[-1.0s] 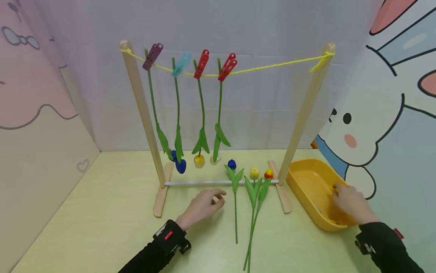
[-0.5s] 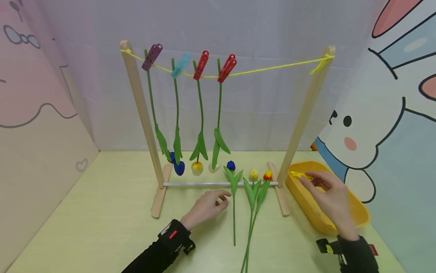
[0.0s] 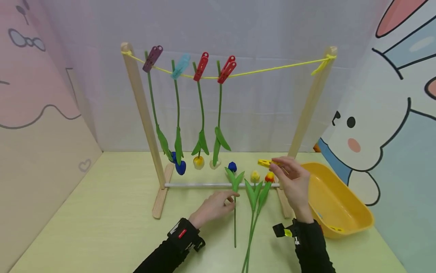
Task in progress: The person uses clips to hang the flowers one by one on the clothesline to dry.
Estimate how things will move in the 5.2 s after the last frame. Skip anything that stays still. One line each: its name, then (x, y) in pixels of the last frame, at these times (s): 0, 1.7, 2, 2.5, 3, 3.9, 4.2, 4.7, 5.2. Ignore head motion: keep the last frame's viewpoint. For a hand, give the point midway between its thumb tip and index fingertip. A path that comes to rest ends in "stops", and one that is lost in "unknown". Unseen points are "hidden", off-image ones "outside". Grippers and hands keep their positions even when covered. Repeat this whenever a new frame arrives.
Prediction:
blue tulip: (235, 192) (232, 191) (231, 188) (231, 186) (233, 174) (240, 149) (240, 134) (241, 120) (239, 117)
yellow clothespin: (267, 163) (286, 164) (282, 166) (280, 168) (278, 157) (275, 113) (272, 97) (263, 82) (260, 71)
left hand: (237, 201) (232, 194) (231, 191) (233, 188) (235, 175) (242, 151) (243, 139) (243, 125) (242, 123)
right hand: (272, 164) (293, 159) (292, 161) (290, 163) (288, 150) (282, 106) (278, 91) (269, 70) (261, 58)

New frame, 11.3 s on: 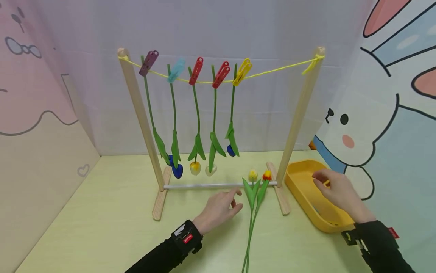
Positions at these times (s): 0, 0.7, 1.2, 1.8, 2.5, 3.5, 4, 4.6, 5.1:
teal clothespin: hidden hidden hidden hidden (315, 198) (305, 177) (292, 171) stops
left hand: (241, 200) (241, 204) (241, 204) (239, 204) (239, 205) (245, 209) (250, 214) (250, 221) (252, 220)
right hand: (312, 179) (311, 205) (312, 208) (312, 210) (317, 201) (308, 180) (297, 170) stops

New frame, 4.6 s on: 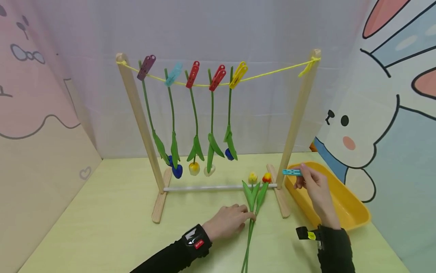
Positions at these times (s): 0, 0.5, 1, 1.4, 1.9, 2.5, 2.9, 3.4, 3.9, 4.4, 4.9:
yellow tulip: (251, 209) (251, 209) (252, 209) (252, 209) (253, 203) (256, 182) (259, 153) (258, 129) (255, 122) stops
teal clothespin: (292, 172) (291, 173) (286, 175) (292, 179) (293, 179) (293, 175) (292, 174) (291, 173) (288, 156) (290, 112) (280, 88)
left hand: (249, 223) (251, 222) (251, 220) (251, 216) (254, 206) (257, 185) (259, 158) (260, 135) (257, 126) stops
right hand: (296, 169) (294, 170) (291, 171) (293, 170) (295, 168) (298, 167) (298, 167) (296, 166) (294, 149) (296, 104) (283, 80)

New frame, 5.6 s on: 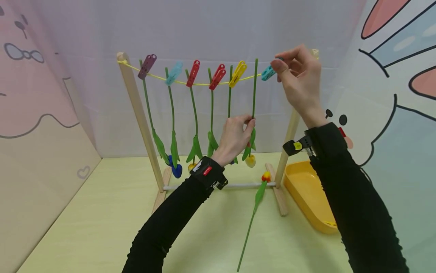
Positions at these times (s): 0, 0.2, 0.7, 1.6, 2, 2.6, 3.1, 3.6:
teal clothespin: (269, 72) (268, 70) (266, 69) (262, 71) (260, 72) stops
right hand: (273, 61) (271, 58) (269, 55) (265, 56) (262, 59) stops

